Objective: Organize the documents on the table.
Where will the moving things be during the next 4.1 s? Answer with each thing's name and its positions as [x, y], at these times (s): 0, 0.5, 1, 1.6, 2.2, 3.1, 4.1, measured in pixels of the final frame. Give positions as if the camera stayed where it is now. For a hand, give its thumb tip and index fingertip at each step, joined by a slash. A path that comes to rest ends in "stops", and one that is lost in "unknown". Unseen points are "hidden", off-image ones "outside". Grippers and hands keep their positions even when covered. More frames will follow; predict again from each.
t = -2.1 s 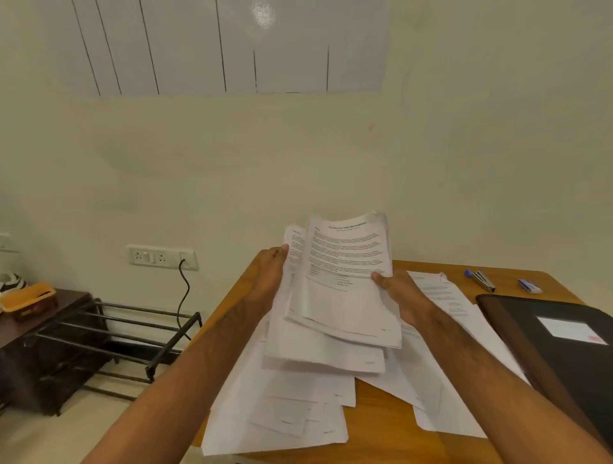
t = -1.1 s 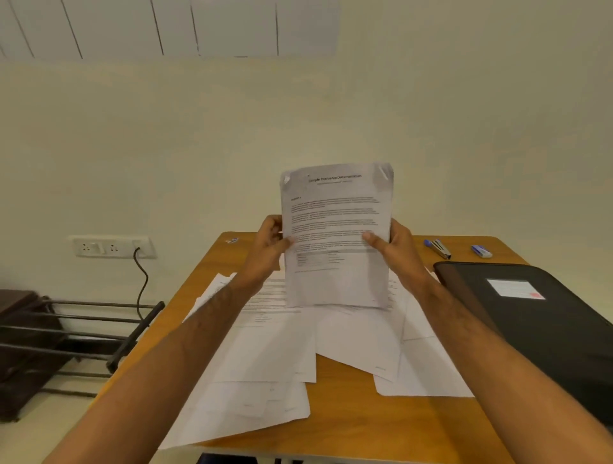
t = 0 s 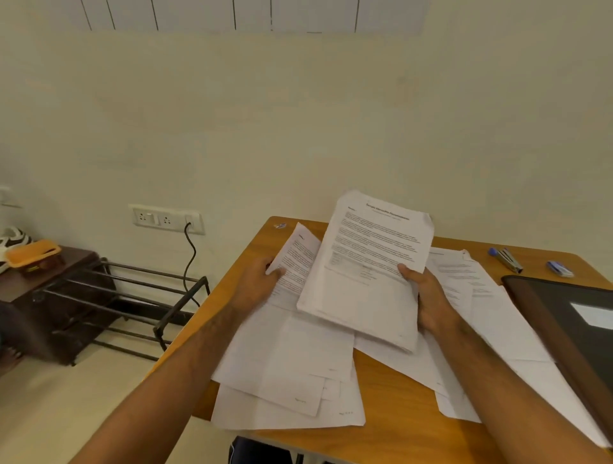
stack of printed documents: [369, 268] [380, 246] [395, 246] [413, 243] [410, 238] [493, 241] [502, 254]
printed paper sheet: [299, 311] [311, 267] [404, 327] hidden hidden hidden hidden
printed paper sheet: [407, 359] [407, 359] [407, 359] [407, 359] [407, 359] [407, 359] [417, 309]
left hand: [284, 267]/[285, 261] [298, 224]/[299, 222] [358, 216]/[351, 210] [374, 236]/[367, 221] [358, 249]/[362, 236] [360, 275]/[354, 265] [371, 289]/[373, 269]
right hand: [396, 267]/[395, 253] [410, 240]/[406, 234] [428, 229]/[426, 218] [436, 247]/[448, 225] [431, 250]/[434, 236] [481, 263]/[471, 262] [489, 275]/[475, 268]

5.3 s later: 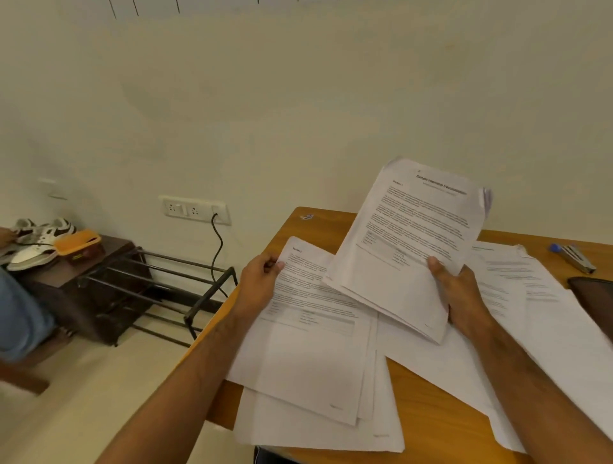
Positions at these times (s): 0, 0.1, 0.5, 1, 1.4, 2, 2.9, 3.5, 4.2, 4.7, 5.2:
stack of printed documents: [410, 247] [403, 250] [391, 262] [461, 203] [435, 246] [417, 257] [371, 232] [399, 174] [438, 232] [441, 221] [436, 229]
printed paper sheet: [306, 327] [306, 328] [302, 326] [399, 307] [441, 358] stops
printed paper sheet: [367, 383] [367, 383] [367, 383] [367, 383] [367, 383] [317, 325] [279, 247] [368, 138] hidden hidden hidden
left hand: [282, 264]/[283, 265] [281, 263]/[285, 264] [279, 261]/[282, 261] [336, 251]/[336, 243] [364, 280]/[369, 258] [290, 271]/[282, 256] [267, 172]/[271, 181] [357, 159]/[340, 148] [394, 243]/[394, 208] [398, 212]/[398, 181] [392, 207]/[393, 193]
right hand: [429, 260]/[431, 250] [425, 260]/[429, 251] [417, 264]/[417, 259] [470, 220]/[465, 211] [451, 259]/[448, 249] [439, 268]/[440, 259] [400, 235]/[389, 223] [436, 182]/[434, 170] [473, 249]/[480, 224] [490, 224]/[495, 203] [483, 225]/[485, 211]

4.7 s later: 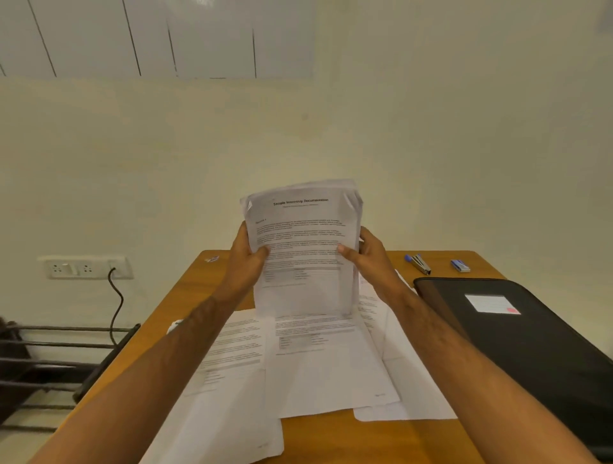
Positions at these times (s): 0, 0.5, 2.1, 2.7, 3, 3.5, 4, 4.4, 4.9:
stack of printed documents: [304, 249] [302, 255] [372, 253] [393, 262] [391, 262] [388, 238] [357, 247] [349, 256] [342, 263]
printed paper sheet: [345, 346] [345, 346] [345, 346] [349, 332] [355, 321] [356, 240] [306, 247] hidden hidden
printed paper sheet: [326, 356] [326, 356] [246, 345] [249, 358] stops
left hand: [270, 246]/[266, 221] [264, 242]/[263, 231] [221, 303]/[221, 297] [323, 301]/[306, 276] [329, 277]/[324, 277] [327, 205]/[324, 206] [301, 206]/[301, 207] [305, 218]/[310, 225] [306, 252]/[303, 230]
right hand: [337, 246]/[341, 230] [335, 248]/[338, 237] [383, 275]/[383, 275] [395, 286]/[393, 289] [396, 284]/[391, 275] [426, 242]/[420, 234] [397, 236]/[391, 227] [385, 238]/[381, 228] [370, 251]/[380, 235]

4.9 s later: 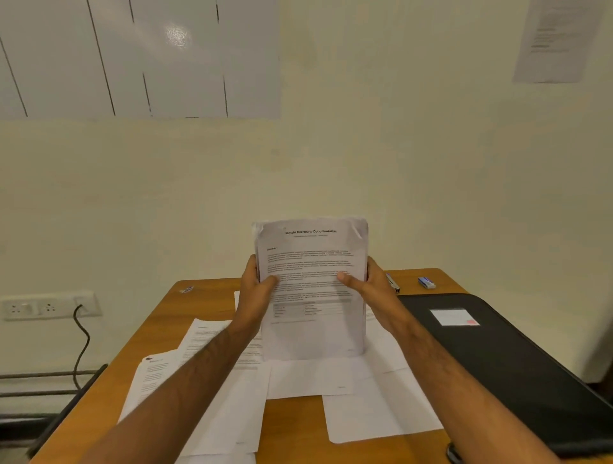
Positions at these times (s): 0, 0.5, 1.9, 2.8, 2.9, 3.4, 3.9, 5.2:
stack of printed documents: [312, 287] [305, 279] [233, 313] [216, 298] [227, 315] [237, 275] [243, 293] [247, 294]
printed paper sheet: [148, 378] [148, 378] [88, 415] [202, 388] [222, 408] hidden hidden hidden
left hand: [277, 278]/[274, 258] [272, 278]/[271, 258] [95, 303]/[92, 304] [158, 272]/[158, 272] [164, 285]/[178, 290] [194, 264]/[190, 254] [205, 267]/[202, 254] [200, 230]/[207, 220]
right hand: [338, 275]/[347, 258] [338, 263]/[334, 254] [254, 318]/[253, 311] [251, 270]/[249, 264] [260, 284]/[258, 279] [274, 257]/[279, 249] [270, 258]/[290, 238] [276, 226]/[271, 207]

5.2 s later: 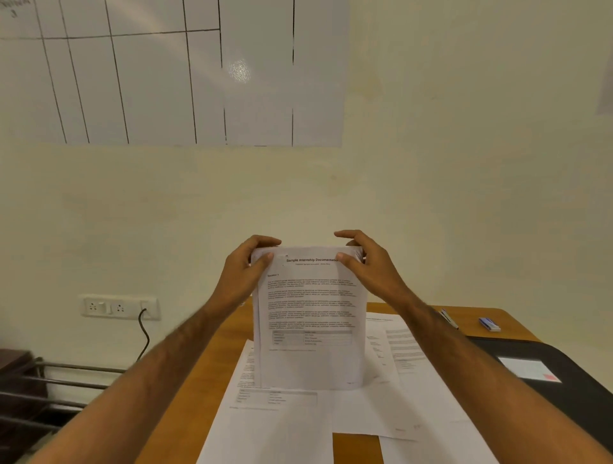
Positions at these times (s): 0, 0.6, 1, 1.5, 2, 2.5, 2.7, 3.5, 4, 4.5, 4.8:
stack of printed documents: [309, 318] [311, 317] [311, 308] [319, 312] [316, 312] [306, 298] [312, 320] [313, 300] [314, 308] [307, 353] [330, 391]
left hand: [270, 251]/[277, 243] [270, 249]/[277, 251] [268, 228]/[274, 231] [269, 259]/[270, 263] [261, 257]/[262, 262] [263, 230]/[270, 229] [267, 259]/[277, 251] [283, 244]/[293, 226] [280, 249]/[287, 235] [297, 292]/[298, 295] [298, 343]/[298, 344]
right hand: [340, 253]/[336, 234] [357, 250]/[356, 255] [359, 231]/[359, 236] [354, 247]/[356, 254] [351, 253]/[355, 258] [359, 237]/[359, 241] [356, 257]/[351, 257] [350, 242]/[342, 239] [356, 242]/[348, 243] [376, 282]/[367, 281] [365, 327]/[360, 343]

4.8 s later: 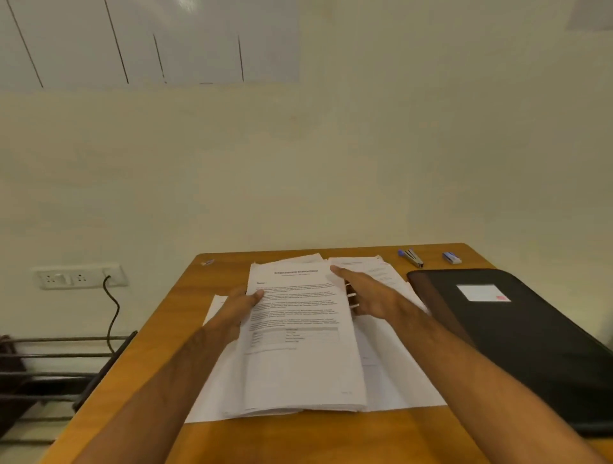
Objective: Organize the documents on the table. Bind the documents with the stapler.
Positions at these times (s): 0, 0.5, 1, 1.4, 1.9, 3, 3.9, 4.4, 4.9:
stack of printed documents: [300, 333] [300, 337] [304, 355] [302, 358] [297, 363] [302, 347] [306, 350] stops
blue and silver stapler: [411, 257] [411, 257] [411, 257] [411, 257] [406, 253] [352, 267] [340, 266] [336, 266] [339, 272]
left hand: [265, 292]/[267, 294] [267, 300]/[262, 289] [318, 263]/[318, 264] [322, 264]/[322, 272] [325, 281]/[323, 290] [314, 251]/[311, 263] [317, 243]/[316, 253] stops
right hand: [331, 271]/[327, 287] [333, 289]/[331, 286] [328, 290]/[323, 284] [328, 287]/[329, 290] [405, 253]/[414, 249] [345, 251]/[334, 265] [327, 253]/[330, 256] [324, 254]/[328, 263] [318, 255]/[334, 272]

